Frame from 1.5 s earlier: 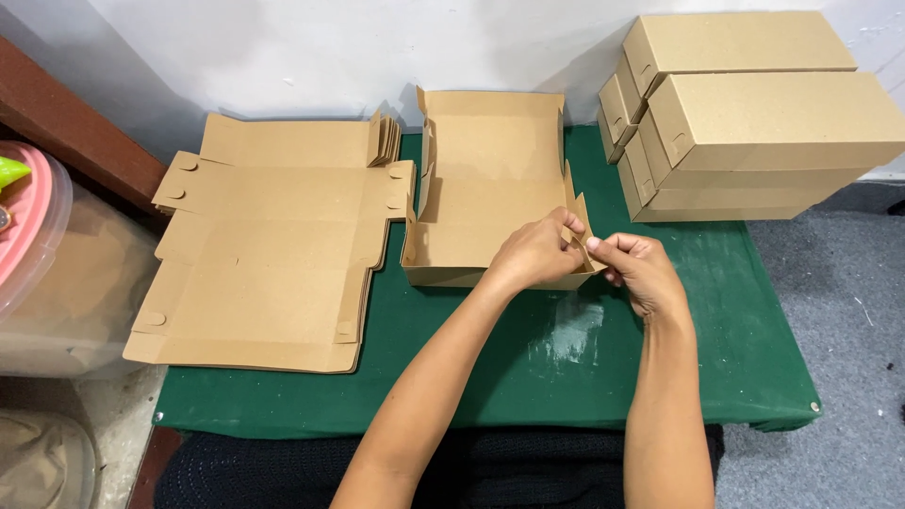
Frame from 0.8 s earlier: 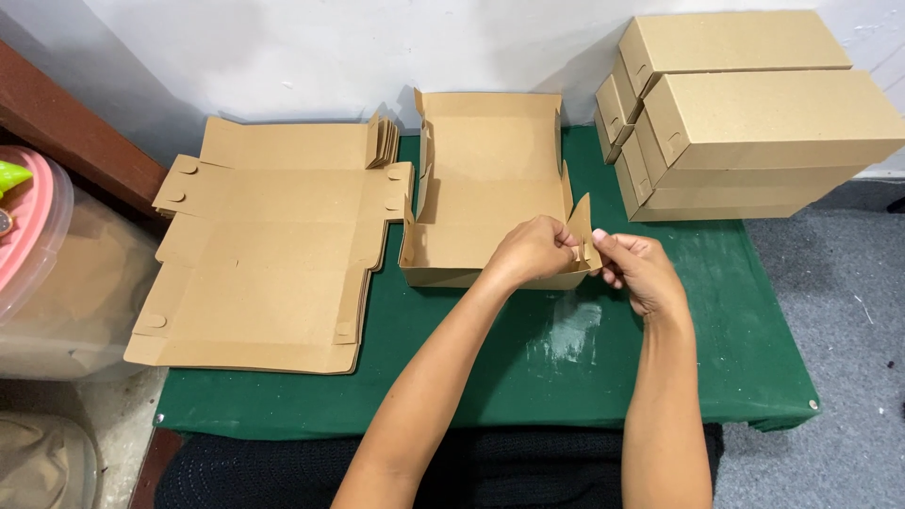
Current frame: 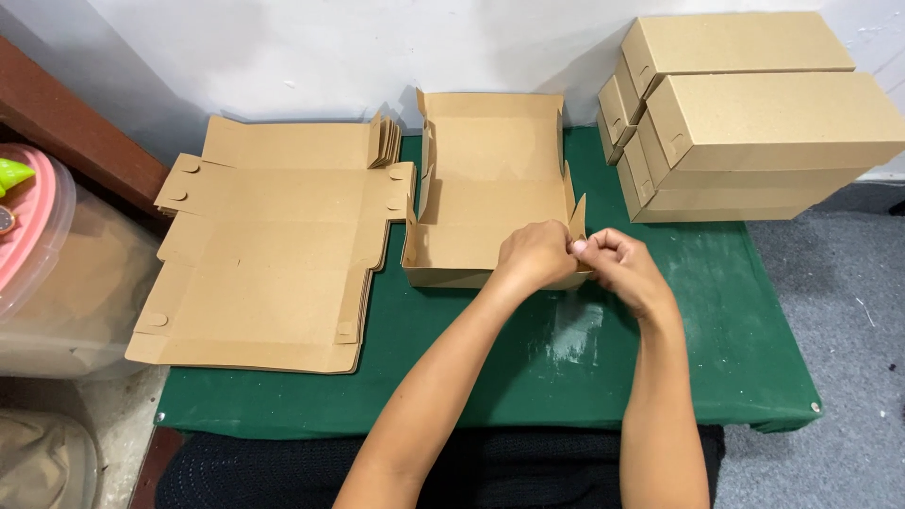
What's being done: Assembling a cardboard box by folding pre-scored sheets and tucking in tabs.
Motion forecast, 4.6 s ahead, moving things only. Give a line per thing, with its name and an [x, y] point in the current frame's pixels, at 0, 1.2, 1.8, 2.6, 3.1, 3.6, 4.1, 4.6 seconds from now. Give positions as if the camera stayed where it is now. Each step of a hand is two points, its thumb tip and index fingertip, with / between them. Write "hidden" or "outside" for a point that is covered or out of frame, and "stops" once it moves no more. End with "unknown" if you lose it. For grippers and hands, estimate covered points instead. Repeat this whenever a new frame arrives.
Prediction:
brown cardboard box with hinged lid and tabs: [495, 205] [501, 205] [507, 196] [535, 219] [538, 230] stops
left hand: [567, 253]/[570, 260] [420, 202]/[414, 188] [415, 209]/[408, 199] [426, 220]/[429, 228] [431, 220]/[434, 229] stops
right hand: [578, 245]/[586, 256] [442, 188]/[437, 178] [434, 184]/[431, 182] [451, 231]/[448, 224] [453, 227]/[453, 223] [449, 228]/[447, 220] [446, 232]/[445, 223] [449, 225]/[449, 221]

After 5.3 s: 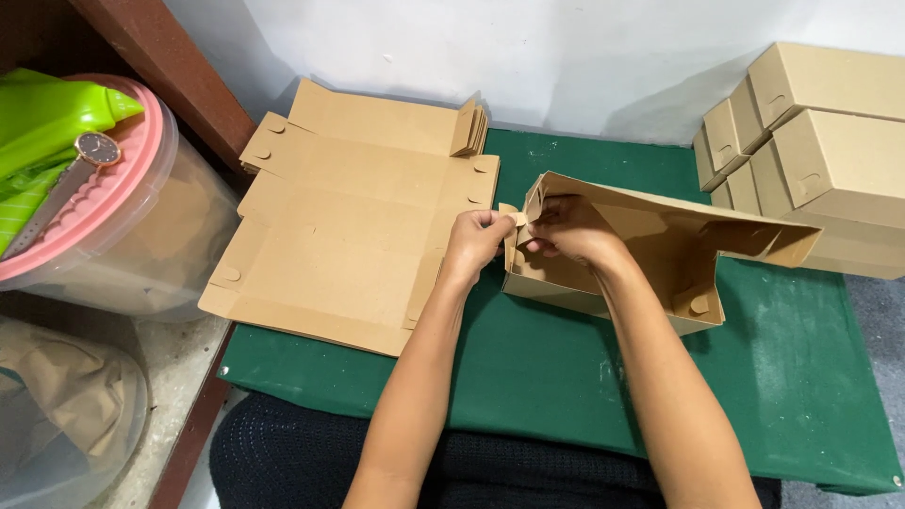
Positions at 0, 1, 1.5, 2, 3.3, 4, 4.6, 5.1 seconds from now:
brown cardboard box with hinged lid and tabs: [625, 254] [626, 238] [626, 246] [627, 251] [608, 236] [604, 215] [596, 208] [595, 215]
left hand: [515, 225]/[514, 232] [513, 212]/[515, 227] [522, 236]/[520, 201] [534, 213]/[520, 221] [502, 205]/[513, 189] [684, 256]/[660, 228] [681, 260]/[672, 244] [676, 242]/[679, 237]
right hand: [527, 230]/[527, 226] [525, 224]/[525, 223] [535, 232]/[524, 230] [529, 234]/[520, 226] [696, 233]/[709, 251] [729, 204]/[710, 179] [728, 191]/[718, 167] [685, 235]/[692, 219]

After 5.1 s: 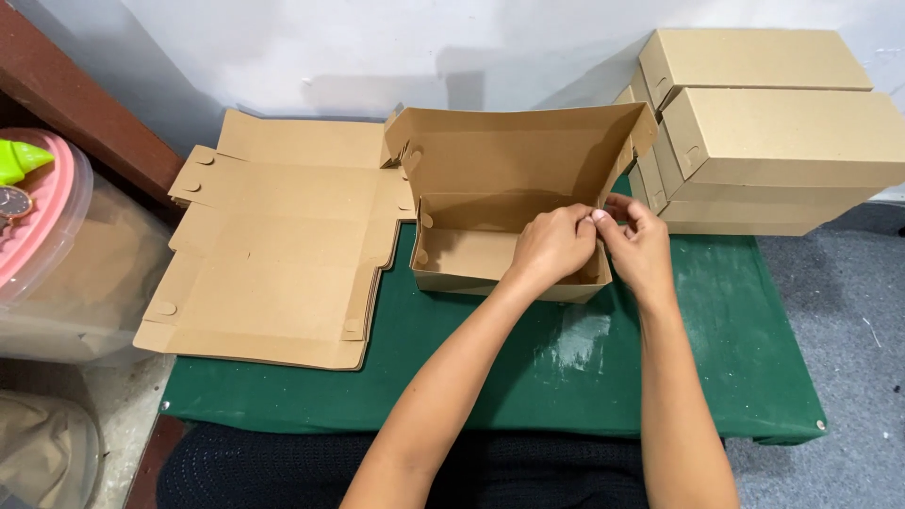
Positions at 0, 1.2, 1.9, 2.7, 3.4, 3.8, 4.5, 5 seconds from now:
brown cardboard box with hinged lid and tabs: [516, 206] [515, 216] [514, 239] [515, 240] [514, 227] [513, 230] stops
left hand: [587, 223]/[594, 217] [591, 221]/[575, 205] [593, 243]/[582, 235] [583, 220]/[577, 222] [586, 230]/[582, 210] [590, 231]/[578, 208] [586, 236]/[575, 222] [588, 239]/[584, 233]
right hand: [600, 215]/[606, 200] [606, 235]/[603, 235] [585, 230]/[593, 236] [583, 230]/[583, 236] [591, 230]/[592, 235] [598, 233]/[593, 231] [588, 237]/[584, 237] [594, 235]/[590, 230]

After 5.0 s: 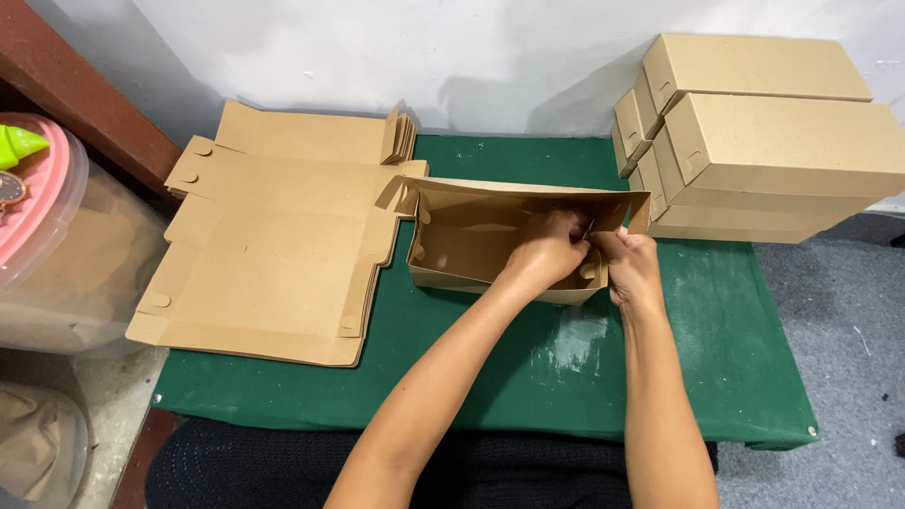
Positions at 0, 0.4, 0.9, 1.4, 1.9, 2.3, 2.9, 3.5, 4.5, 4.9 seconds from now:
brown cardboard box with hinged lid and tabs: [515, 238] [515, 239] [515, 237] [511, 203] [511, 204] [511, 206] [511, 207] [512, 206] [522, 220] [523, 223]
left hand: [588, 242]/[584, 236] [585, 248]/[580, 229] [593, 232]/[583, 217] [585, 220]/[589, 225] [588, 225]/[593, 226] [577, 244]/[584, 239] [571, 261]/[572, 271] [548, 249]/[550, 250] [438, 213]/[430, 186] [429, 185]/[428, 163]
right hand: [594, 238]/[590, 233] [593, 240]/[592, 237] [591, 233]/[589, 232] [588, 230]/[585, 234] [598, 229]/[597, 239] [590, 226]/[594, 233] [584, 229]/[591, 226] [590, 243]/[597, 257] [570, 220]/[620, 208] [564, 224]/[586, 237]

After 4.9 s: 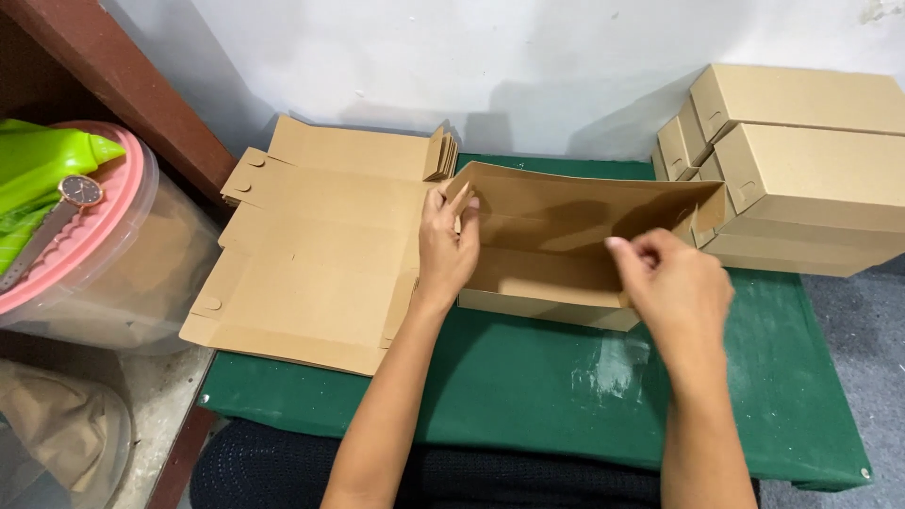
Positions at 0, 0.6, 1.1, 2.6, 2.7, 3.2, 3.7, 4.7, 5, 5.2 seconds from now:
left hand: [477, 203]/[477, 181] [468, 206]/[477, 181] [476, 218]/[477, 211] [479, 224]/[475, 225] [480, 225]/[475, 226] [481, 223]/[478, 220] [485, 225]/[483, 220] stops
right hand: [610, 247]/[631, 260] [461, 196]/[457, 195] [484, 223]/[490, 225] [486, 227]/[488, 230] [487, 229]/[489, 231] [494, 228]/[495, 232] [489, 239]/[493, 237] [494, 230]/[501, 226] stops

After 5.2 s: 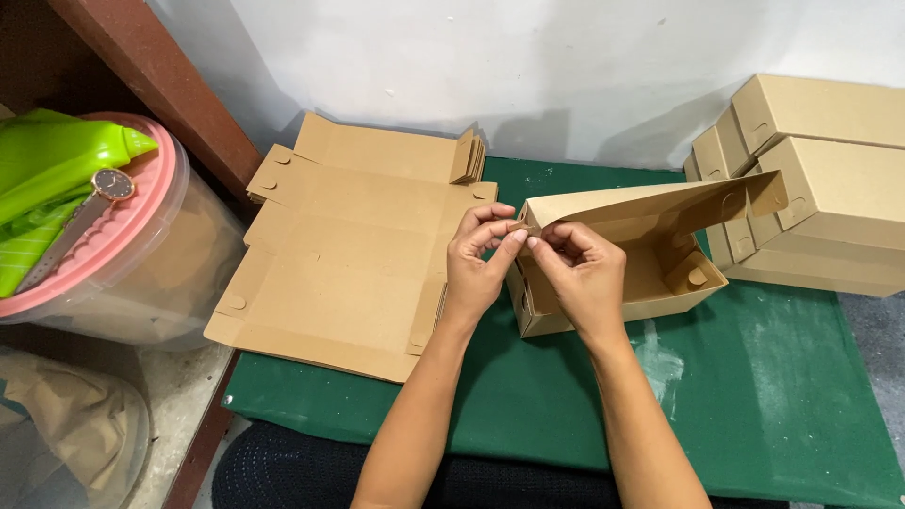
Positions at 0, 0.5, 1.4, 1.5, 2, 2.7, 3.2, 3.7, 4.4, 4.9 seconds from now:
brown cardboard box with hinged lid and tabs: [624, 253] [626, 255] [624, 254] [624, 254] [618, 266] [609, 276] [608, 285] [611, 277] [612, 271] [609, 264]
left hand: [522, 230]/[522, 221] [516, 227]/[521, 217] [521, 233]/[518, 231] [520, 233]/[518, 227] [503, 231]/[504, 231] [502, 227]/[508, 187] [496, 230]/[501, 190] [500, 231]/[506, 186] [758, 290]/[730, 253] [734, 265]/[734, 256]
right hand: [535, 240]/[539, 242] [533, 237]/[530, 240] [537, 229]/[533, 235] [536, 229]/[530, 234] [531, 230]/[532, 243] [526, 245]/[529, 245] [655, 294]/[660, 296] [692, 280]/[719, 288] [701, 260]/[712, 262] [705, 252]/[713, 256]

